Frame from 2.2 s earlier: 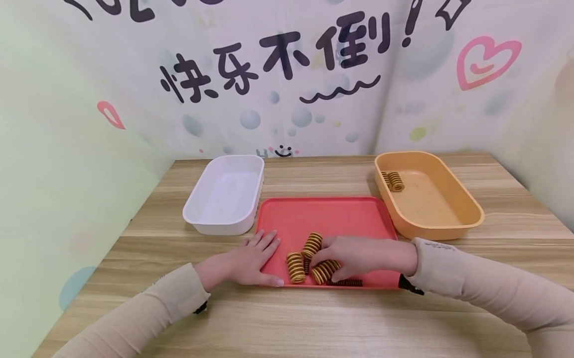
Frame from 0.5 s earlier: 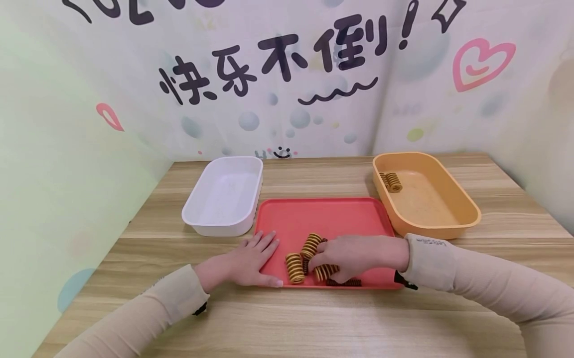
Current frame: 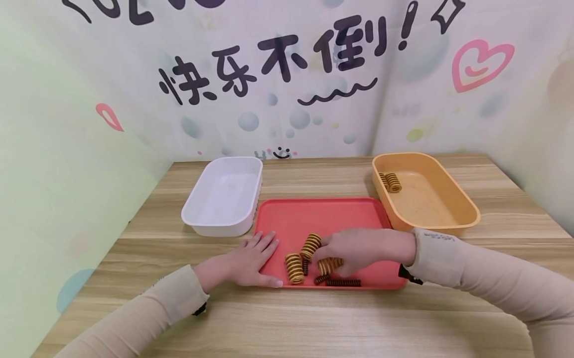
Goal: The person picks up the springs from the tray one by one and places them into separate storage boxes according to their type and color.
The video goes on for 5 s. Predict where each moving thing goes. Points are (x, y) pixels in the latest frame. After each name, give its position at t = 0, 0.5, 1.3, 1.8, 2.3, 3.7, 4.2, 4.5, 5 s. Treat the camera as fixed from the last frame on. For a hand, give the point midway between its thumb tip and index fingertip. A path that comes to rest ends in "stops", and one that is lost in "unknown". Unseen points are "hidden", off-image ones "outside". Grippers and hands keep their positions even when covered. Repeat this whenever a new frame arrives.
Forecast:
large yellow spring: (330, 265) (335, 256) (342, 237) (348, 224) (355, 210) (373, 185) (382, 178) (386, 176) (391, 172)
right hand: (324, 271) (328, 262) (337, 239) (343, 227) (350, 214) (368, 190) (379, 182) (387, 182) (387, 176)

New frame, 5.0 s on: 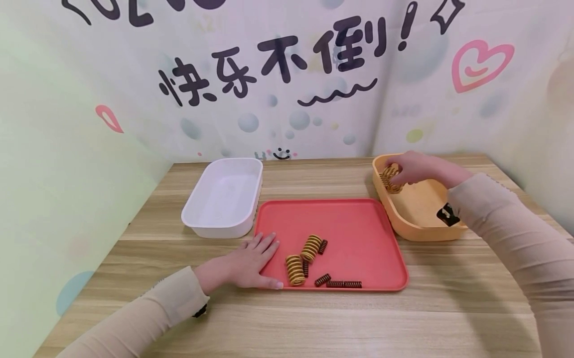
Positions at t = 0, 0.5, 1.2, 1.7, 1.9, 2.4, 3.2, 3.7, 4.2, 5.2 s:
large yellow spring: (391, 172) (395, 170) (403, 171) (407, 177) (408, 179) (410, 182) (412, 187) (411, 188) (411, 190) (414, 193)
right hand: (388, 177) (391, 175) (396, 173) (403, 178) (403, 179) (402, 181) (409, 188) (408, 188) (409, 185) (384, 172)

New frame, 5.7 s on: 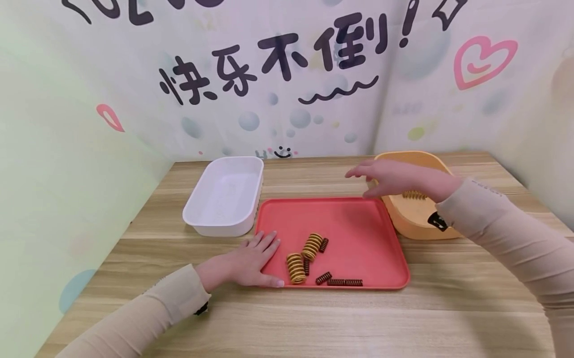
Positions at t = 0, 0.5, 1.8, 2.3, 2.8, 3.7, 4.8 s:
large yellow spring: (312, 247) (312, 247) (312, 247) (312, 248) (312, 248) (313, 246) (336, 207)
right hand: (354, 189) (332, 210) (309, 243) (307, 250) (308, 254) (309, 251) (330, 215)

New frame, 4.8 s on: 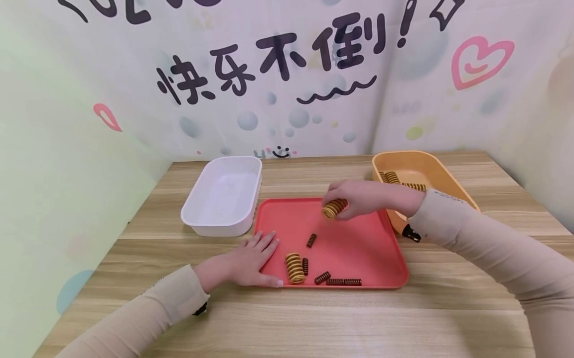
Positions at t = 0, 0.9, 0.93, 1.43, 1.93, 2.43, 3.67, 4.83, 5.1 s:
large yellow spring: (335, 207) (367, 187) (369, 186) (388, 174) (399, 167) (398, 173) (395, 190) (400, 194) (401, 193)
right hand: (329, 214) (361, 195) (362, 194) (380, 182) (392, 175) (392, 180) (392, 196) (397, 197) (398, 195)

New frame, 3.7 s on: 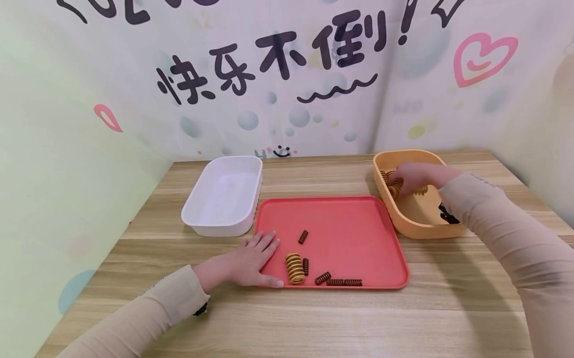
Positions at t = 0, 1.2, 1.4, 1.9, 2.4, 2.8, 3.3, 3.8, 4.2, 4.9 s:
right hand: (393, 196) (398, 196) (399, 194) (396, 186) (379, 186) (356, 194) (334, 211) (312, 233) (302, 251) (292, 267)

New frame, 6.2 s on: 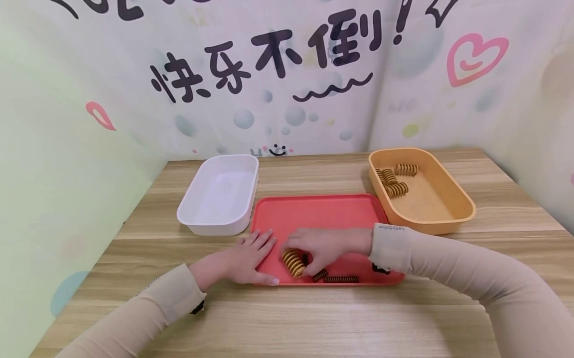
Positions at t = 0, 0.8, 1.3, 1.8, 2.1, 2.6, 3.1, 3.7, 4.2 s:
large yellow spring: (293, 263) (297, 259) (304, 251) (320, 236) (331, 224) (349, 207) (369, 186) (392, 173) (406, 169)
right hand: (290, 264) (295, 259) (302, 251) (317, 236) (329, 226) (348, 207) (370, 187) (392, 174) (403, 172)

